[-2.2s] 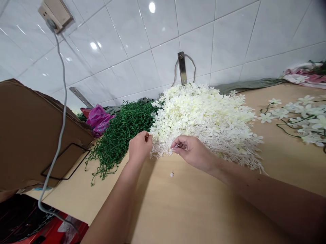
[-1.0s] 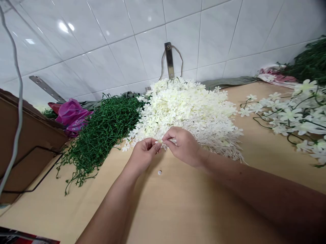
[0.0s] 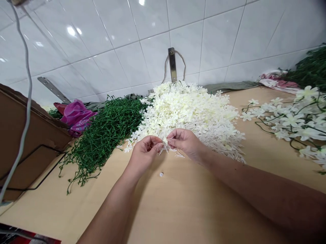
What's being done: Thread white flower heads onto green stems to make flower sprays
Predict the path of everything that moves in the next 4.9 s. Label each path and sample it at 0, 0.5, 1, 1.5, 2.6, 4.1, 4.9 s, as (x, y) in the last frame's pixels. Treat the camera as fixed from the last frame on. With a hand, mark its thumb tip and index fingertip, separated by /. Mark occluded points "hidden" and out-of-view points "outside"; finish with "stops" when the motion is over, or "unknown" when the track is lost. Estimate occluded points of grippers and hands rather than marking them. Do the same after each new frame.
white flower head: (166, 142) (162, 143) (161, 147) (163, 145) (167, 142) (166, 147) (169, 140)
green plastic stem: hidden hidden hidden hidden (71, 183) (54, 138) (76, 140)
left hand: (165, 144)/(162, 143) (164, 145)/(161, 146) (161, 147)/(159, 147) (163, 145)/(162, 144) (67, 185)/(65, 183) (48, 115)/(48, 113) (74, 114)/(76, 114)
right hand: (165, 140)/(169, 139) (160, 145)/(163, 140) (157, 145)/(164, 146) (161, 146)/(166, 143) (161, 146)/(169, 145) (162, 151)/(167, 152) (164, 144)/(169, 145)

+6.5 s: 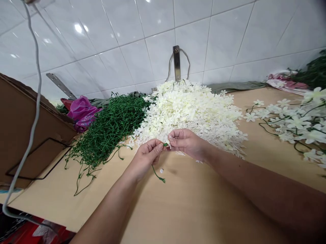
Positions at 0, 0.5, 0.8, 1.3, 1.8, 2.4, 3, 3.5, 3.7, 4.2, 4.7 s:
white flower head: (169, 143) (166, 146) (164, 148) (161, 152) (167, 150) (163, 150) (164, 153) (164, 150) (166, 149) (163, 154) (184, 131)
green plastic stem: (157, 171) (155, 171) (155, 171) (155, 173) (155, 175) (154, 175) (155, 176) (155, 176) (154, 177) (156, 177) (167, 141)
left hand: (166, 144)/(163, 151) (163, 145)/(160, 154) (163, 147)/(161, 156) (165, 150)/(161, 158) (166, 150)/(163, 159) (165, 151)/(161, 159) (166, 153)/(162, 160) (166, 148)/(163, 159) (166, 149)/(163, 159) (166, 153)/(161, 161) (161, 151)/(165, 147)
right hand: (167, 142)/(171, 142) (163, 146)/(170, 145) (165, 147)/(168, 147) (162, 152)/(167, 151) (166, 150)/(171, 150) (162, 151)/(169, 150) (161, 156)/(168, 153) (161, 152)/(168, 150) (163, 150)/(169, 149) (159, 155)/(165, 153) (177, 131)/(182, 128)

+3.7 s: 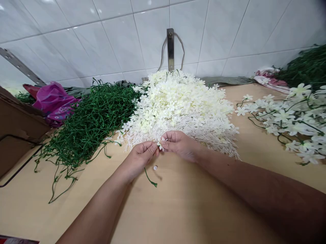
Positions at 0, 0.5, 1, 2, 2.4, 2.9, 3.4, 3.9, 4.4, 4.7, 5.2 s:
white flower head: (160, 144) (157, 151) (180, 124) (196, 194) (191, 218) stops
green plastic stem: (148, 176) (148, 176) (160, 136) (167, 190) (167, 187) stops
white flower head: hidden hidden hidden hidden hidden hidden hidden (138, 125) (142, 123) (162, 123) (153, 120)
left hand: (160, 144)/(158, 156) (161, 149)/(155, 158) (156, 148)/(160, 143) (179, 180)/(182, 182) (169, 156)/(170, 155) (174, 132)/(169, 138) (165, 130)/(162, 135) (139, 126)/(137, 126) (146, 118)/(141, 121) (166, 122)/(161, 128) (154, 121)/(149, 125)
right hand: (157, 146)/(163, 145) (153, 152)/(160, 149) (173, 124)/(179, 122) (165, 146)/(163, 140) (165, 133)/(165, 137) (167, 124)/(168, 129) (168, 122)/(173, 122) (172, 117)/(170, 119) (168, 121)/(167, 123) (167, 123)/(168, 124) (177, 116)/(176, 117)

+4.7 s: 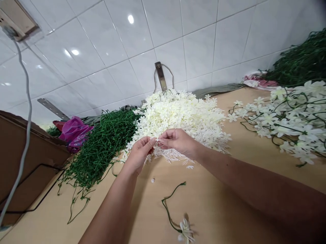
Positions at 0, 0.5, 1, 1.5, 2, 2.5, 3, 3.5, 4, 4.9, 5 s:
white flower head: (185, 232) (185, 232) (185, 232) (185, 232) (185, 232) (185, 232) (185, 232) (185, 232) (162, 220) (157, 192) (156, 192)
green plastic stem: (165, 200) (165, 200) (165, 200) (165, 200) (165, 200) (165, 200) (165, 200) (165, 200) (175, 189) (164, 179) (163, 180)
white flower head: (154, 142) (148, 140) (155, 142) (153, 143) (153, 145) (155, 145) (154, 145) (155, 147) (161, 142) (181, 160) (180, 160)
left hand: (157, 140)/(155, 145) (148, 141)/(145, 144) (154, 143)/(152, 144) (152, 143)/(151, 144) (153, 144)/(150, 146) (156, 146)/(155, 142) (155, 145)/(154, 143) (157, 149)/(155, 148) (179, 181)/(180, 185) (180, 165)/(180, 167) (180, 166)/(180, 169)
right hand: (158, 141)/(159, 141) (169, 133)/(168, 134) (157, 145)/(158, 146) (155, 146)/(157, 148) (155, 147)/(156, 150) (156, 146)/(159, 150) (152, 147)/(156, 143) (154, 146)/(161, 145) (158, 143)/(164, 142) (179, 162)/(184, 163) (179, 162)/(184, 163)

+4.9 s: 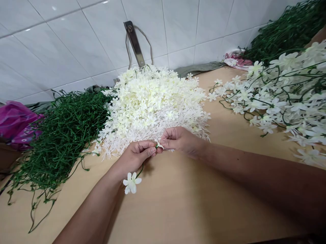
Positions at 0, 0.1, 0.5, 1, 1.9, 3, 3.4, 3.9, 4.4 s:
white flower head: (132, 182) (131, 183) (135, 184) (140, 184) (122, 179) (137, 173) (117, 177) hidden hidden
green plastic stem: (142, 166) (142, 167) (143, 166) (148, 166) (140, 165) (147, 164) (142, 156) outside hidden
white flower head: (159, 144) (159, 144) (158, 150) (159, 145) (160, 143) (157, 149) (165, 142) outside hidden
left hand: (159, 149)/(159, 152) (159, 150)/(159, 153) (164, 153)/(159, 158) (161, 148)/(159, 157) (159, 145)/(158, 156) (161, 150)/(155, 161) (154, 140)/(157, 156) (160, 144)/(165, 155) (162, 146)/(164, 156)
right hand: (157, 146)/(162, 147) (158, 147)/(163, 147) (159, 149)/(164, 149) (159, 144)/(163, 146) (155, 143)/(162, 146) (152, 151)/(161, 147) (161, 137)/(169, 136) unknown

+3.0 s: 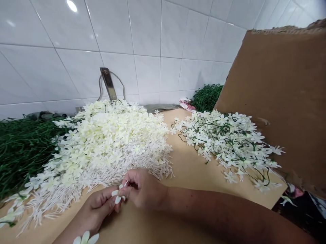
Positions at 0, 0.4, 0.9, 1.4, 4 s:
white flower head: (86, 239) outside hidden hidden hidden
green plastic stem: (104, 218) (97, 210) (233, 101) hidden hidden
white flower head: (119, 194) (128, 185) (220, 110) hidden hidden
left hand: (123, 195)/(115, 212) (116, 185)/(119, 204) (124, 187)/(128, 200) (126, 188)/(128, 201) (123, 197)/(129, 205)
right hand: (112, 199)/(124, 191) (124, 180)/(133, 177) (241, 94)/(246, 85) (172, 136)/(172, 131) (163, 172)/(159, 160)

